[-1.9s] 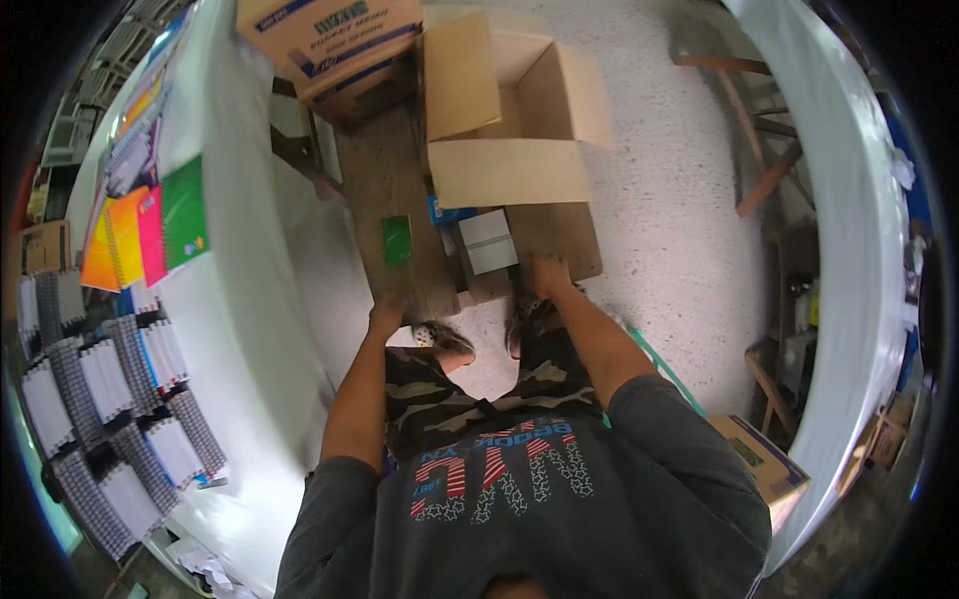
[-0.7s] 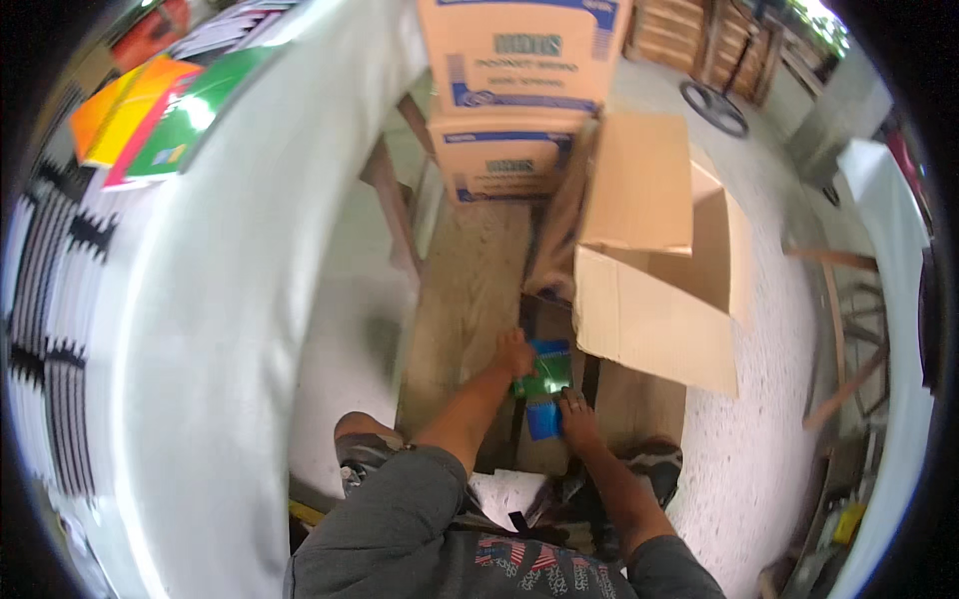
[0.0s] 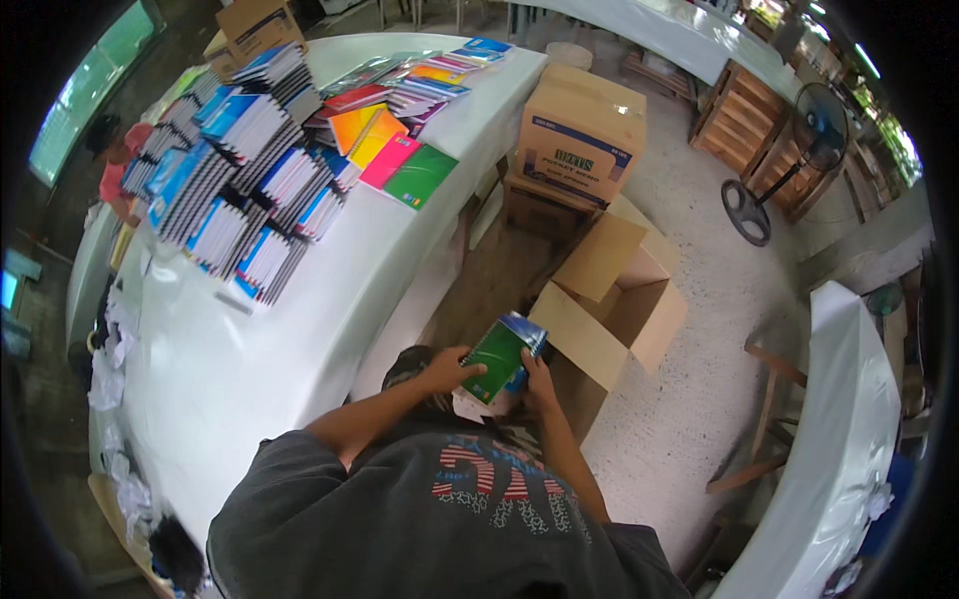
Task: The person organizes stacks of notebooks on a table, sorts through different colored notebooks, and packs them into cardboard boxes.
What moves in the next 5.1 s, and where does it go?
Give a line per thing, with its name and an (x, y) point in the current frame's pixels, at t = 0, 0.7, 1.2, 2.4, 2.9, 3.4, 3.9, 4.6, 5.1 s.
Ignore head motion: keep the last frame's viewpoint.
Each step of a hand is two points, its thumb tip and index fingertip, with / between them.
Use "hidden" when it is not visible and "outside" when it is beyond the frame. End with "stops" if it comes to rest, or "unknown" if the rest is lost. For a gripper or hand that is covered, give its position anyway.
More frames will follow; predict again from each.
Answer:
green spiral notebook: (493, 362) (393, 195) hidden (410, 169) (418, 165) hidden hidden (378, 174) (378, 174)
bunch of blue spiral notebooks: (521, 338) (488, 217) (439, 170) (465, 120) (478, 129) (390, 158) (402, 168) (393, 122) (393, 122)
stack of small notebooks with blue top: hidden (473, 56) (473, 56) (473, 56) (473, 56) (473, 56) (487, 58) (484, 78) (450, 77)
left hand: (483, 371)/(476, 363) (384, 222)/(381, 221) (421, 205)/(414, 194) (408, 202)/(391, 212) (414, 192)/(393, 201) (419, 195)/(406, 186) (417, 190)/(400, 201) (458, 86)/(416, 102) (461, 78)/(445, 92)
right hand: (526, 350)/(516, 346) (507, 235)/(492, 237) (465, 191)/(456, 201) (488, 138)/(483, 149) (499, 149)/(490, 159) (416, 189)/(430, 177) (496, 57)/(498, 45) (505, 85)/(505, 84) (474, 64)/(485, 72)

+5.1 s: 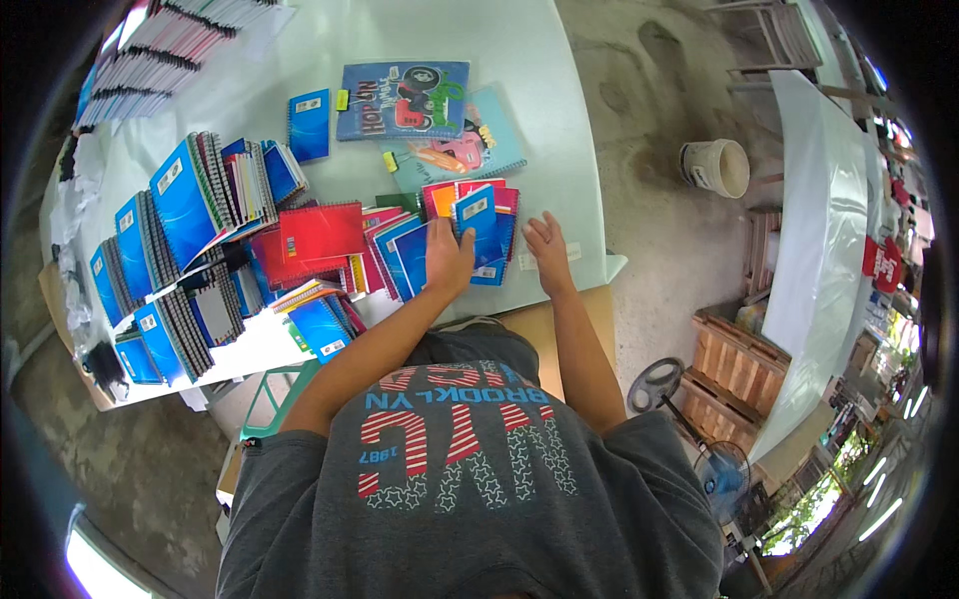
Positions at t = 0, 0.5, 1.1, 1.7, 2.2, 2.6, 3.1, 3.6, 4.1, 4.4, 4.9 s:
stack of small notebooks with blue top: (478, 222) (473, 224) (465, 236) (484, 264) (505, 260) (491, 260) (497, 222) (541, 252) (521, 263) (509, 255) (548, 271)
small blue notebooks: (408, 255) (408, 255) (408, 255) (408, 255) (408, 255) (408, 255) (408, 255) (432, 251) (448, 258) (453, 255) (463, 261)
left hand: (481, 240)/(458, 225) (466, 242)/(442, 213) (452, 245)/(450, 226) (457, 277)/(456, 232) (491, 294)/(480, 248) (476, 283)/(473, 259) (489, 240)/(479, 202) (462, 283)/(440, 270) (447, 278)/(426, 263) (458, 272)/(441, 258) (456, 280)/(438, 260)
right hand: (523, 229)/(545, 214) (469, 235)/(473, 221) (467, 240)/(468, 216) (500, 276)/(493, 237) (538, 257)/(504, 240) (490, 275)/(512, 253) (484, 240)/(502, 202) (545, 254)/(540, 236) (532, 262)/(518, 250) (519, 256)/(507, 243) (564, 264)/(532, 256)

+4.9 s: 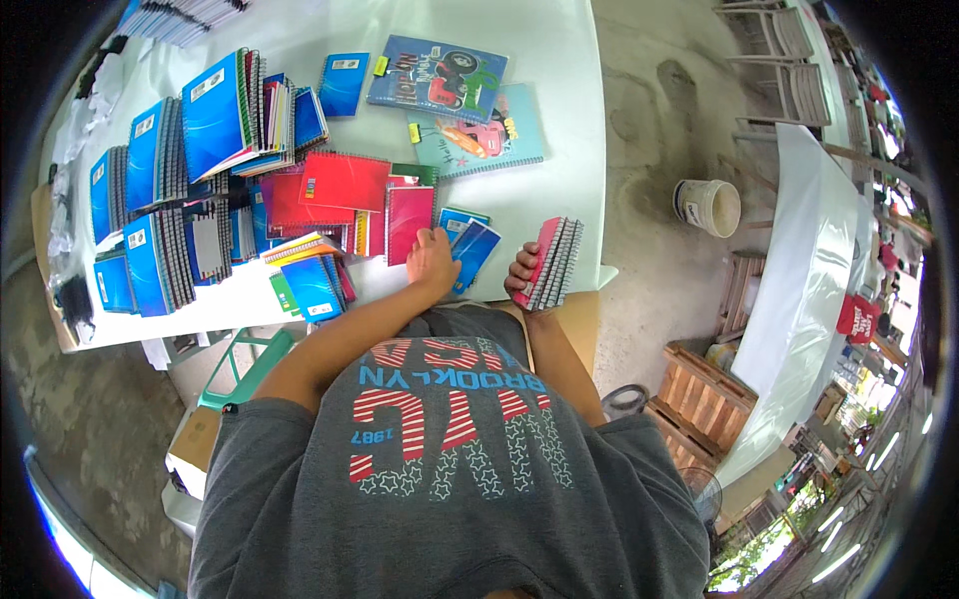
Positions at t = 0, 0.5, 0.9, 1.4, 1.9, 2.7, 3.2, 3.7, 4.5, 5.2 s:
stack of small notebooks with blue top: (550, 264) (578, 276) (534, 200) (541, 179) (530, 182) stops
red spiral notebook: (345, 181) (345, 181) (345, 181) (345, 181) (345, 181) (365, 172) (402, 173) (458, 137) (493, 140) (493, 140)
bunch of red and purple notebooks: (286, 201) (286, 201) (286, 201) (286, 201) (286, 201) (314, 195) (347, 196) (412, 145) (412, 141) (418, 122)
left hand: (454, 262)/(440, 239) (462, 263)/(454, 238) (428, 255)/(419, 231) (291, 275)/(265, 249) (332, 295)/(272, 282) (306, 190)/(273, 189) (346, 212)/(331, 185) (413, 164)/(379, 127) (361, 184)/(356, 159) (330, 249)/(312, 212)
right hand: (565, 260)/(535, 248) (573, 257)/(566, 257) (543, 196)/(533, 189) (542, 178)/(574, 174) (385, 259)/(386, 225) (369, 184)/(409, 156) (390, 199)/(431, 163) (435, 159)/(480, 152) (414, 173)/(454, 133) (398, 193)/(412, 153)

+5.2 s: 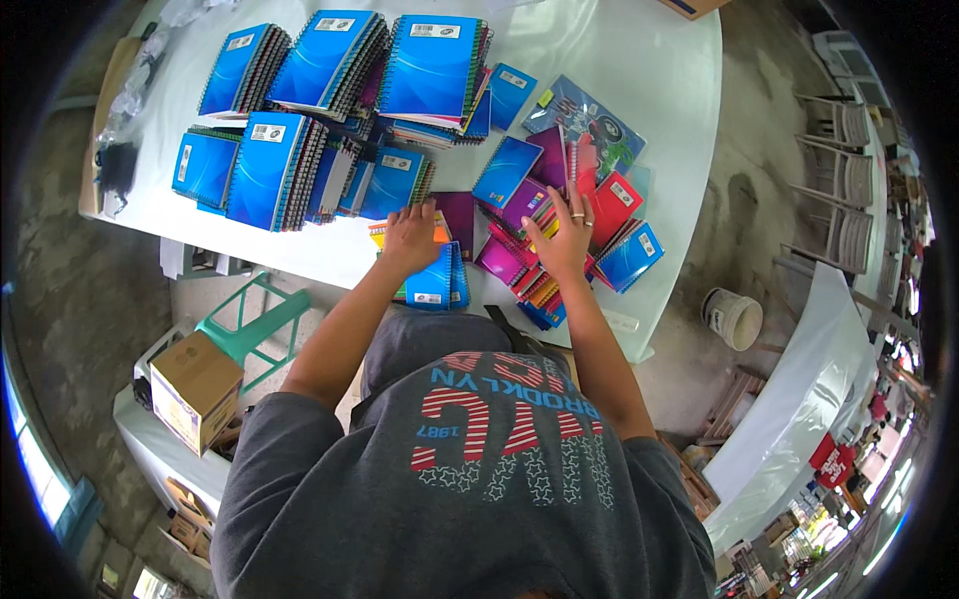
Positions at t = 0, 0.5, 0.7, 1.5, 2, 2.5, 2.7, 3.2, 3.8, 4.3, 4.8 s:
green spiral notebook: (367, 300) (367, 300) (367, 300) (393, 310) (405, 314) (440, 311) (431, 326) (330, 499) (294, 486) (355, 458) hidden
bunch of blue spiral notebooks: (435, 279) (435, 279) (433, 287) (443, 292) (490, 328) (508, 328) (505, 331) (485, 313) (496, 254) (484, 263) (442, 307)
yellow and orange notebooks: (417, 232) (419, 245) (398, 241) (406, 271) (405, 283) (443, 303) (439, 294) (417, 284) (374, 265) (390, 278) (386, 274)
pink spiral notebook: hidden hidden hidden hidden (453, 282) (439, 294) (431, 300) (403, 326) (371, 184) (448, 273) hidden
left hand: (434, 240)/(430, 198) (422, 255)/(425, 238) (386, 248)/(379, 234) (406, 255)/(403, 238) (406, 265)/(408, 246) (425, 311)/(426, 276) (427, 301)/(428, 267) (382, 347)/(369, 337) (376, 258)/(363, 227) (384, 261)/(398, 247) (396, 251)/(407, 242)
right hand: (526, 220)/(552, 190) (498, 233)/(512, 198) (450, 273)/(454, 233) (452, 290)/(464, 285) (505, 335)/(514, 320) (519, 334)/(529, 318) (527, 332)/(535, 313) (520, 288)/(521, 278) (523, 243)/(521, 219) (518, 242)/(514, 219) (502, 261)/(487, 238)

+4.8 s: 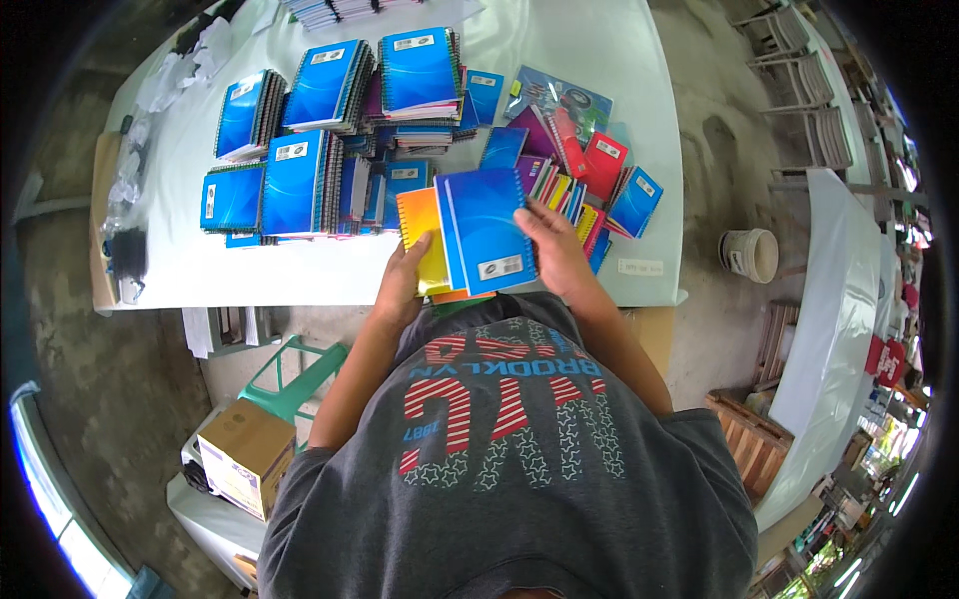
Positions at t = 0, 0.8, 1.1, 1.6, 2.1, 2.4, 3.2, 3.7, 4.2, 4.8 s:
bunch of blue spiral notebooks: (487, 229) (453, 232) (469, 267) (456, 281) (459, 274) (456, 273) (444, 292) (450, 282) (453, 278) (418, 312)
yellow and orange notebooks: (426, 243) (444, 191) (477, 197) hidden hidden hidden hidden hidden hidden hidden
pink spiral notebook: hidden hidden hidden (467, 257) (466, 256) (464, 254) (454, 264) (458, 261) (458, 259) (426, 280)
left hand: (426, 237)/(433, 233) (443, 252)/(456, 234) (393, 236)/(433, 205) (446, 286)/(441, 244) (446, 284)/(449, 237) (446, 284)/(449, 243) (444, 300)/(447, 249) (434, 285)/(420, 260) (433, 285)/(425, 255) (411, 301)/(416, 280)
right hand: (524, 211)/(504, 200) (444, 289)/(424, 261) (481, 244)/(478, 219) (462, 291)/(479, 246) (464, 285)/(486, 252) (463, 286)/(479, 251) (449, 299)/(472, 259) (454, 293)/(476, 258) (456, 288)/(475, 259) (488, 256)/(481, 240)

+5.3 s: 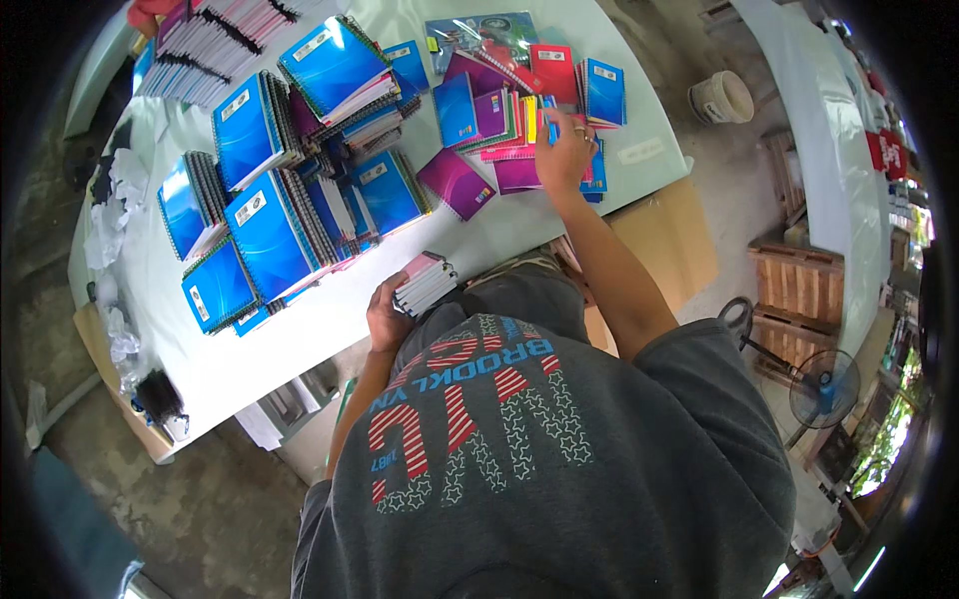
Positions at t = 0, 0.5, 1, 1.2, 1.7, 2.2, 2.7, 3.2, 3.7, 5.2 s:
bunch of blue spiral notebooks: (429, 292) (425, 295) (426, 257) (436, 240) (443, 206) (457, 233) (421, 237) (429, 238) (441, 222) (481, 253)
blue spiral notebook: (456, 111) (454, 111) (482, 130) (502, 180) (488, 248) (487, 243) (501, 212) (470, 212) (483, 240) (491, 261)
purple spiral notebook: (456, 183) (456, 183) (456, 183) (456, 183) (456, 183) (456, 183) (456, 183) (456, 183) (456, 183) (442, 169)
left hand: (415, 300)/(404, 277) (414, 299)/(401, 278) (427, 265)/(411, 245) (431, 241)/(422, 227) (440, 226)/(454, 223) (461, 241)/(422, 220) (423, 235)/(408, 220) (432, 231)/(425, 220) (443, 234)/(451, 221) (467, 280)/(446, 248)
right hand: (540, 127)/(543, 111) (469, 139)/(467, 134) (550, 74)/(535, 65) (556, 126)/(525, 115) (519, 193)/(507, 194) (492, 201)/(487, 204) (521, 208)/(520, 190) (491, 244)/(488, 235) (504, 237)/(512, 196) (458, 166)/(451, 147)

